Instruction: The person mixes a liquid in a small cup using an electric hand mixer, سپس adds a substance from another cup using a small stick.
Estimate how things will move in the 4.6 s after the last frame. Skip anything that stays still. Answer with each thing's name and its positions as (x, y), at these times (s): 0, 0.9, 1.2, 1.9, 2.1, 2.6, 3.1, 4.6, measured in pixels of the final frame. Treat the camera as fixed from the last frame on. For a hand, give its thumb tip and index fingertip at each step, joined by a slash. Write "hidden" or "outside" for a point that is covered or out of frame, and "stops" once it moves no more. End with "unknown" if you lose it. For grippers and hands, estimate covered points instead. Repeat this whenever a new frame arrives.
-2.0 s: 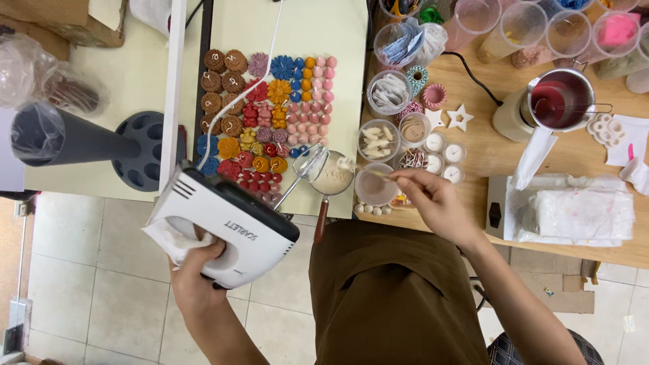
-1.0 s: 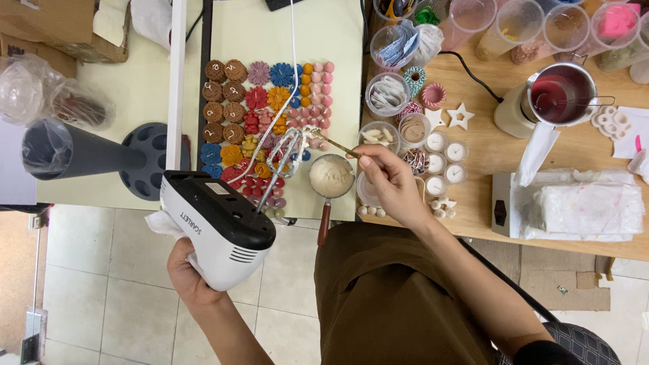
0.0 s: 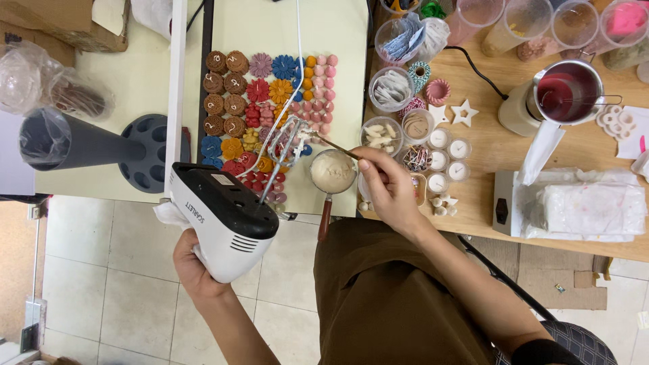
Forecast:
white and black electric hand mixer: (221, 219) (230, 215) (229, 216) (233, 214) (237, 214) (235, 214) (227, 220) (220, 237)
metal mixer beater: (285, 149) (287, 139) (283, 139) (291, 140) (297, 141) (294, 139) (307, 154) (313, 167)
thin gold stirring stick: (339, 148) (333, 146) (321, 173) (343, 146) (342, 152) (342, 169) (371, 159) (378, 149)
left hand: (202, 234)/(205, 211) (206, 223)/(210, 214) (205, 224)/(208, 212) (208, 221)/(214, 210) (212, 222)/(218, 211) (209, 222)/(215, 211) (208, 242)/(204, 213) (210, 266)/(193, 238)
right hand: (363, 165)/(355, 155) (354, 165)/(347, 154) (348, 183)/(339, 173) (369, 165)/(361, 154) (368, 167)/(359, 158) (371, 179)/(361, 173) (400, 171)/(386, 173) (410, 175)/(405, 160)

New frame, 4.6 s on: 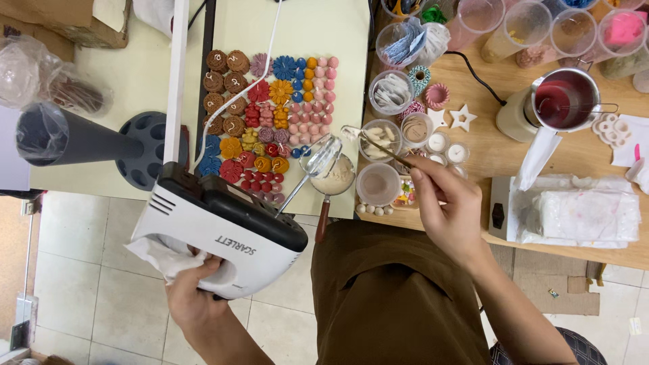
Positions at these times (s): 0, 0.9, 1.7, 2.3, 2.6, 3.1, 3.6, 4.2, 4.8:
white and black electric hand mixer: (221, 233) (215, 240) (217, 237) (213, 243) (246, 280) (287, 296) (290, 298) (293, 298) (296, 299)
metal mixer beater: (316, 165) (320, 165) (316, 158) (314, 163) (314, 167) (315, 173) (316, 174) (319, 179) (316, 182)
thin gold stirring stick: (383, 149) (367, 182) (357, 177) (359, 190) (380, 170) (382, 172) (366, 174) (368, 184) (378, 161)
left hand: (210, 263)/(194, 234) (217, 275)/(190, 257) (204, 268)/(190, 234) (222, 278)/(202, 262) (245, 305)/(231, 284) (271, 359)/(257, 333) (275, 355)/(256, 340) (280, 348)/(258, 339) (298, 350)/(281, 348)
right hand: (415, 175)/(410, 160) (404, 196)/(395, 182) (387, 197)/(377, 186) (398, 201)/(388, 188) (416, 183)/(410, 171) (425, 181)/(414, 165) (410, 185)/(395, 172) (407, 188)/(391, 177) (409, 164)/(398, 153)

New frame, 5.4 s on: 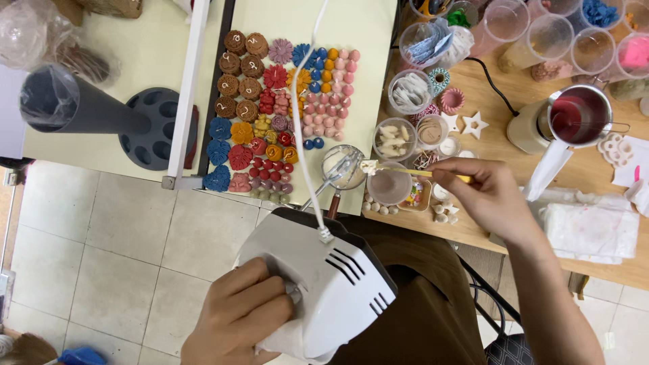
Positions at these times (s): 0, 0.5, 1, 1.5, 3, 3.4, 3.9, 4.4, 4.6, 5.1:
white and black electric hand mixer: (312, 281) (318, 279) (301, 273) (322, 288) (267, 259) (277, 252) (254, 235) (203, 215) (200, 210) (200, 166)
metal mixer beater: (339, 170) (347, 168) (345, 167) (346, 177) (342, 173) (344, 165) (343, 167) (283, 140) (283, 131) (295, 85)
thin gold stirring stick: (411, 171) (393, 181) (382, 177) (380, 187) (372, 193) (399, 190) (412, 159) (371, 180) (360, 178) (361, 175)
left hand: (306, 329)/(281, 315) (308, 317)/(288, 299) (294, 306)/(282, 276) (315, 338)/(289, 319) (262, 296)/(254, 266) (273, 285)/(263, 250) (250, 266)/(239, 248) (180, 235)/(175, 199) (180, 231)/(175, 196) (184, 189)/(175, 146)
right hand: (443, 176)/(434, 169) (409, 192)/(398, 184) (403, 195)/(395, 185) (406, 202)/(399, 190) (400, 214)/(395, 201) (422, 205)/(413, 195) (438, 182)/(432, 169) (392, 194)/(392, 190) (374, 188)/(380, 185) (364, 187)/(383, 165)

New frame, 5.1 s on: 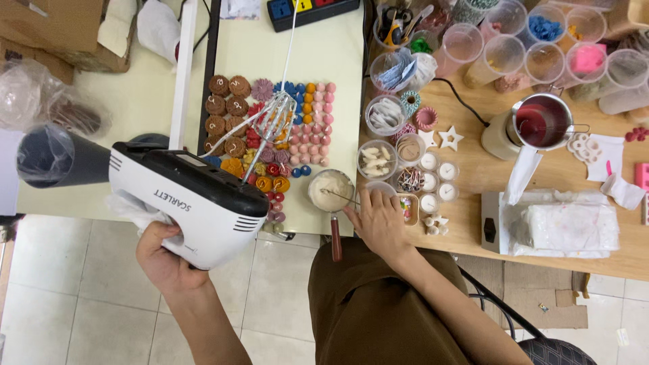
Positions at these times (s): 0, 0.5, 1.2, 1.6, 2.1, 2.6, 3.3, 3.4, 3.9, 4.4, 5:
white and black electric hand mixer: (189, 204) (186, 53) (218, 53) (232, 46) (309, 46) (272, 60) (308, 107) (319, 112) (327, 121) (294, 130) (309, 70)
metal mixer beater: (272, 122) outside outside (316, 24) (346, 13) (376, 3) (402, 71) (419, 73) (440, 76) (565, 78) outside
left hand: (174, 227)/(164, 188) (167, 76)/(169, 44) (199, 65)/(207, 52) (212, 63)/(212, 37) (291, 46)/(284, 32) (221, 34)/(245, 49) (272, 99)/(278, 111) (285, 107)/(290, 122) (292, 110)/(295, 121) (253, 111)/(266, 119) (309, 77)/(302, 60)
right hand: (347, 208)/(363, 185) (389, 218)/(406, 196) (410, 247)/(422, 235) (379, 246)/(401, 231) (376, 279)/(396, 260) (480, 277)/(506, 266) (470, 138)/(465, 113) (430, 122)/(413, 98) (409, 127)/(390, 114) (445, 95)/(433, 88) outside

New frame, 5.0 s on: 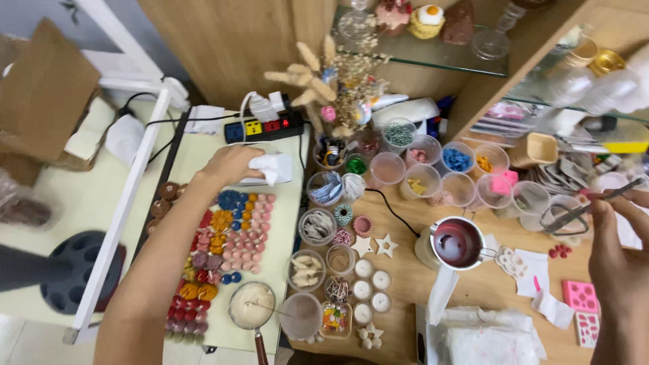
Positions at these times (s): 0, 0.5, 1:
white and black electric hand mixer: (266, 169) (255, 162) (244, 156)
metal mixer beater: (575, 214) (628, 232) hidden
left hand: (264, 176)/(261, 162) (272, 168)/(259, 144) (233, 186)/(223, 145)
right hand: (600, 207)/(597, 205) outside unknown

